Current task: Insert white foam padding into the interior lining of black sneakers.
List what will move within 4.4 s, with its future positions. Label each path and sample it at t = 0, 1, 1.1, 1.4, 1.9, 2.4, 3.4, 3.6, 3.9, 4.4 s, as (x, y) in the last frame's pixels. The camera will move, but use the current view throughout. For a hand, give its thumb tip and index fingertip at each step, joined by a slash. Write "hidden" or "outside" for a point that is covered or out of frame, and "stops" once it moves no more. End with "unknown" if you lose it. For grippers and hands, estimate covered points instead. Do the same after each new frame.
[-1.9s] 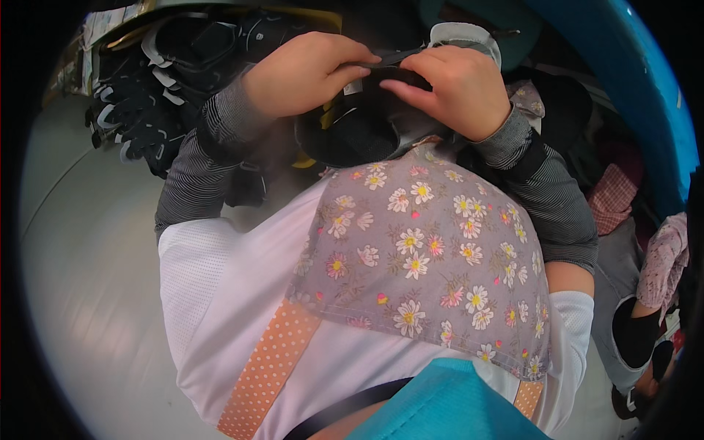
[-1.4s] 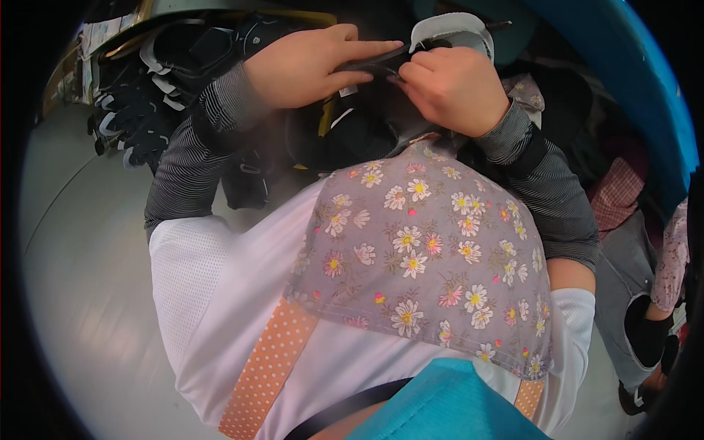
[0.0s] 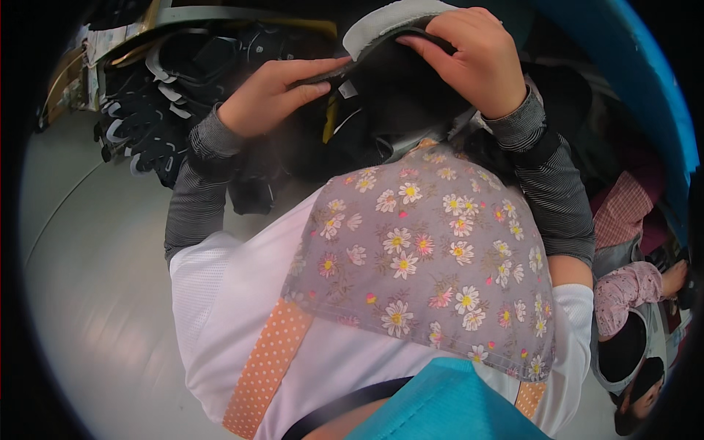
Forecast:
black sneaker upper with white toe trim: (398, 73) outside outside (280, 42) (348, 87) (355, 81) (359, 76) stops
left hand: (327, 84)/(344, 58) (144, 63)/(162, 54) (159, 62)/(171, 48) (337, 130)/(342, 124) (358, 64)/(336, 77) (389, 55)/(359, 62) (383, 33)/(366, 28) (386, 35)/(370, 30) (382, 34)/(366, 27) (384, 37)/(368, 35)
right hand: (414, 44)/(435, 41) (350, 38)/outside (346, 34)/outside (404, 21)/outside (410, 51)/(390, 34) (414, 45)/(402, 36) (399, 37)/(403, 33) (401, 31)/(392, 17) (396, 38)/(382, 24) (390, 38)/(385, 21)

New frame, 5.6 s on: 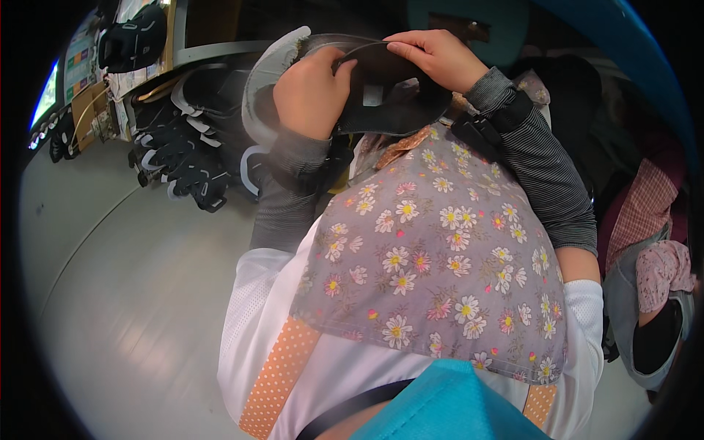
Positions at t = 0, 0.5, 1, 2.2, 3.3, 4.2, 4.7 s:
black sneaker upper with white toe trim: (354, 92) (354, 87) (355, 85) (342, 79) (346, 77) outside outside
left hand: (355, 60)/(339, 54) (355, 48)/(340, 45) (354, 49)/(348, 29) (316, 65)/(297, 58) (299, 74)/(285, 58) (318, 5)/outside (339, 4)/outside
right hand: (395, 47)/(387, 36) (395, 46)/(381, 36) (381, 57)/(377, 43) (363, 40)/(363, 29) (380, 49)/(387, 38) outside outside

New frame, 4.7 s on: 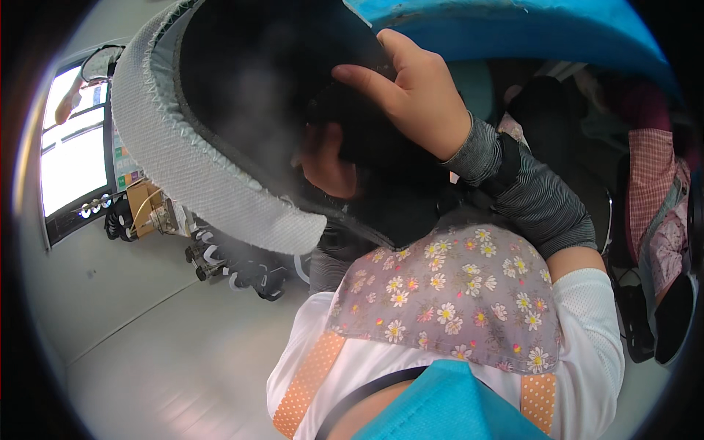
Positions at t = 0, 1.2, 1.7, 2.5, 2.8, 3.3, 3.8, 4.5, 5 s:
black sneaker upper with white toe trim: (269, 121) (295, 235) (482, 132) (500, 156) (504, 99) (540, 124) (506, 119) (522, 98) (536, 128)
left hand: (331, 135)/(314, 107) (364, 121)/(368, 105) (421, 132)/(421, 108) (451, 153)/(434, 141) (435, 125)/(424, 110) (444, 122)/(422, 151) (477, 175)/(451, 173) (470, 97)/(455, 97) (456, 117)/(447, 97)
right hand: (336, 80)/(372, 64) (361, 103)/(374, 81) (401, 72)/(402, 52) (464, 88)/(456, 70) (434, 67)/(425, 72) (467, 45)/(453, 51) (461, 77)/(442, 93) (461, 74)/(433, 63) (466, 100)/(444, 78)

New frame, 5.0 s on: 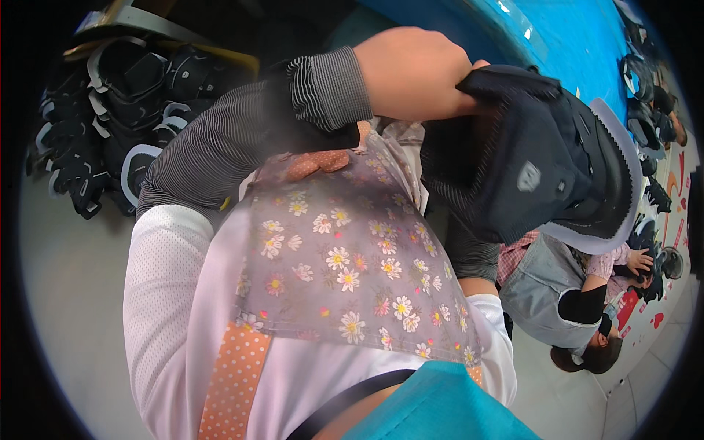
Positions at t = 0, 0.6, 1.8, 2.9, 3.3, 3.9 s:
black sneaker upper with white toe trim: (533, 159) (483, 100) (229, 30) (174, 106) (294, 161) (515, 209)
left hand: (471, 98)/(471, 77) (476, 50)/(488, 27) outside outside (384, 57)/(394, 55) (447, 152)/(446, 140)
right hand: (490, 95)/(478, 62) (437, 74)/(464, 59) (413, 49)/(440, 49) (425, 20)/(486, 12) (476, 24)/(529, 28) (554, 129)/(569, 103)

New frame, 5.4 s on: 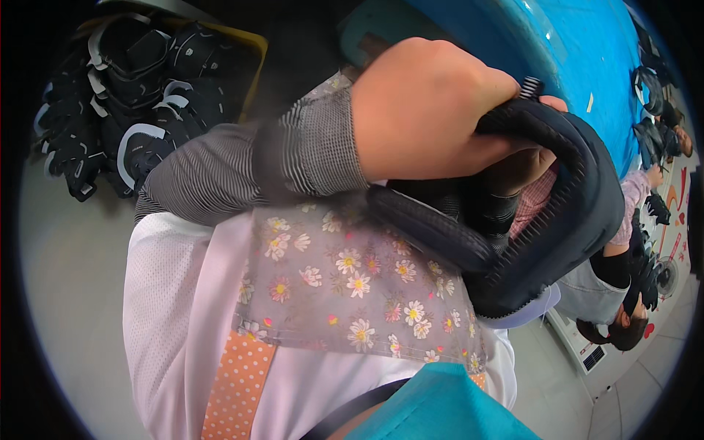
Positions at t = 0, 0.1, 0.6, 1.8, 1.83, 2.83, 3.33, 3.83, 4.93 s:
black sneaker upper with white toe trim: (528, 220) (533, 222) (547, 196) (530, 208) (530, 208) (519, 234) (518, 222) (522, 225) (512, 192)
left hand: (502, 149)/(490, 118) (528, 146)/(509, 118) (529, 116)/(513, 91) (472, 164)/(426, 135) (473, 167)/(422, 138) (445, 221)/(403, 181) (438, 219)/(439, 192) (452, 199)/(432, 161) (452, 181)/(446, 164)
right hand: (541, 127)/(538, 101) (536, 127)/(540, 103) (531, 120)/(538, 103) (565, 105)/(539, 103) (568, 111)/(544, 105) (547, 189)/(529, 146) (457, 192)/(476, 122) (489, 164)/(512, 98) (535, 126)/(567, 87)

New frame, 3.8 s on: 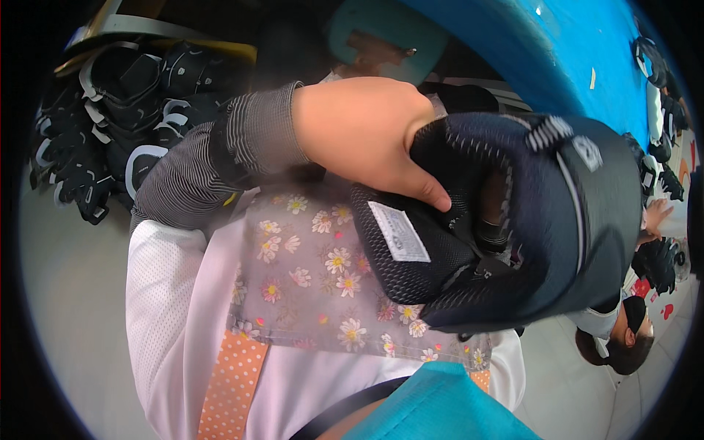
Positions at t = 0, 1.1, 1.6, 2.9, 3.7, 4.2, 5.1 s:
black sneaker upper with white toe trim: (517, 220) (506, 183) (490, 184) (533, 187) (519, 207) (526, 219) (509, 185)
left hand: (437, 197)/(415, 158) (440, 177)/(435, 159) (425, 173)/(419, 155) (508, 158)/(460, 135) (464, 115)/(451, 107) (448, 108)/(442, 103) (459, 149)/(416, 139)
right hand: (477, 156)/(497, 81) (523, 109)/(557, 62) (506, 108)/(471, 70) (498, 127)/(493, 102) (471, 75)/(472, 66) (453, 137)/(515, 109) (564, 126)/(564, 86)

